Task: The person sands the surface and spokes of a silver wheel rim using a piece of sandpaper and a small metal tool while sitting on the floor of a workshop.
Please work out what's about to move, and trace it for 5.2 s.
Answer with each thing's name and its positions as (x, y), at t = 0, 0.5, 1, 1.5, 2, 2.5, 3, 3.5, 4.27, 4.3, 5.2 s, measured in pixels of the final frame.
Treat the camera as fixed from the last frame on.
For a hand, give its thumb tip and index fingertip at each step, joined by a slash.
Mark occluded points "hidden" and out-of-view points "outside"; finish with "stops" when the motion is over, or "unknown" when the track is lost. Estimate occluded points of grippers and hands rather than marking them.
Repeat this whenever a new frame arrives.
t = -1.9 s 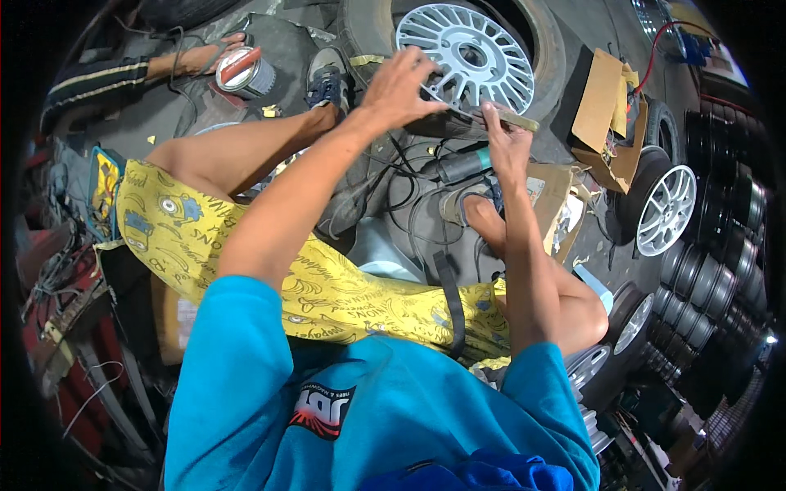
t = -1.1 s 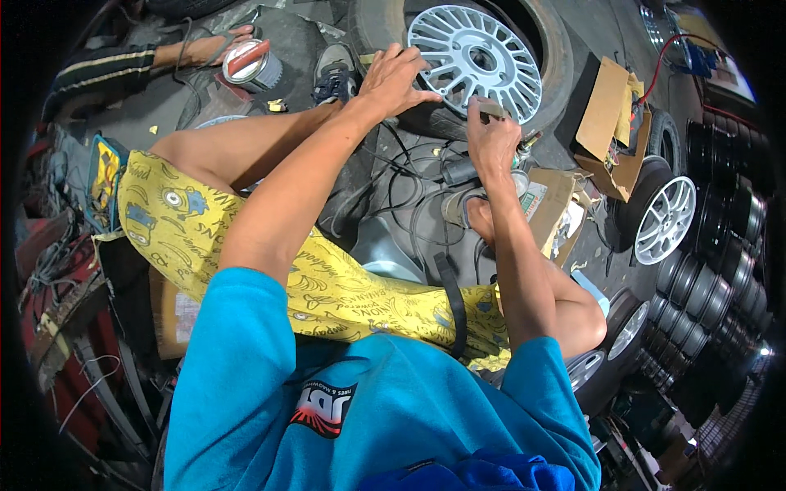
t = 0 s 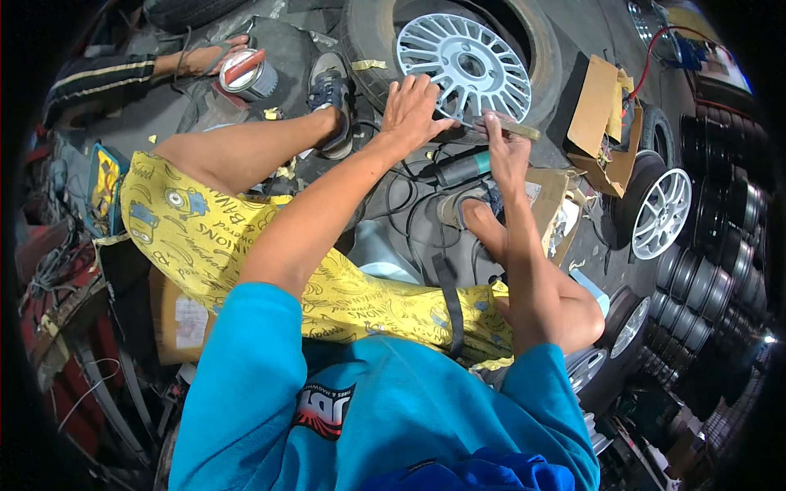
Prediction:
flat metal tool wrapped with sandpaper: (513, 126) (487, 118) (495, 116) (485, 118) (496, 119) (516, 120) (467, 103) (452, 104) (511, 127) (507, 125) (471, 115)
left hand: (451, 123)/(434, 96) (450, 124)/(434, 97) (445, 123)/(434, 95) (451, 125)/(435, 97) (450, 124)/(436, 96) (430, 112)/(419, 80) (420, 104)/(411, 72) (421, 104)/(413, 79) (447, 123)/(435, 96) (443, 122)/(433, 94) (443, 117)/(431, 91)
right hand: (489, 112)/(484, 114) (469, 111)/(474, 112) (474, 107)/(475, 109) (468, 114)/(470, 113) (472, 116)/(469, 114) (480, 103)/(473, 107) (448, 97)/(453, 96) (440, 100)/(441, 100) (491, 116)/(486, 115) (486, 114)/(483, 113) (459, 111)/(460, 108)

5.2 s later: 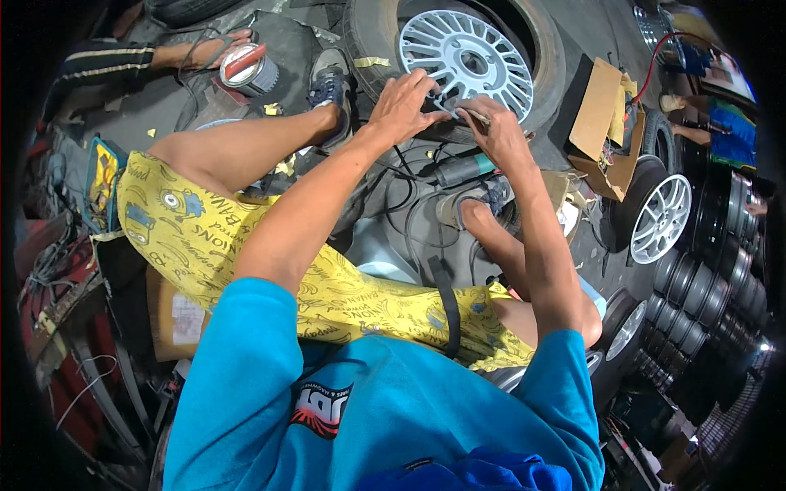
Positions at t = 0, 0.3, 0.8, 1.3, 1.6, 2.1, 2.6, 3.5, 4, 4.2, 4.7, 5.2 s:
flat metal tool wrapped with sandpaper: (475, 115) (503, 106) (515, 125) (507, 126) (516, 136) (502, 133) (496, 116) (477, 116) (481, 115) (481, 113) (461, 105) (489, 118)
left hand: (446, 117)/(435, 90) (444, 117)/(436, 88) (462, 122)/(452, 92) (441, 119)/(423, 80) (441, 126)/(424, 87) (440, 126)/(426, 90) stops
right hand: (463, 111)/(464, 108) (482, 101)/(478, 105) (492, 112)/(489, 113) (486, 111)/(486, 111) (496, 124)/(493, 124) (479, 127)/(478, 123) (479, 117)/(479, 115) (458, 111)/(462, 106) (463, 113)/(460, 107) (464, 116)/(458, 109) (449, 109)/(454, 109) (467, 110)/(469, 111)

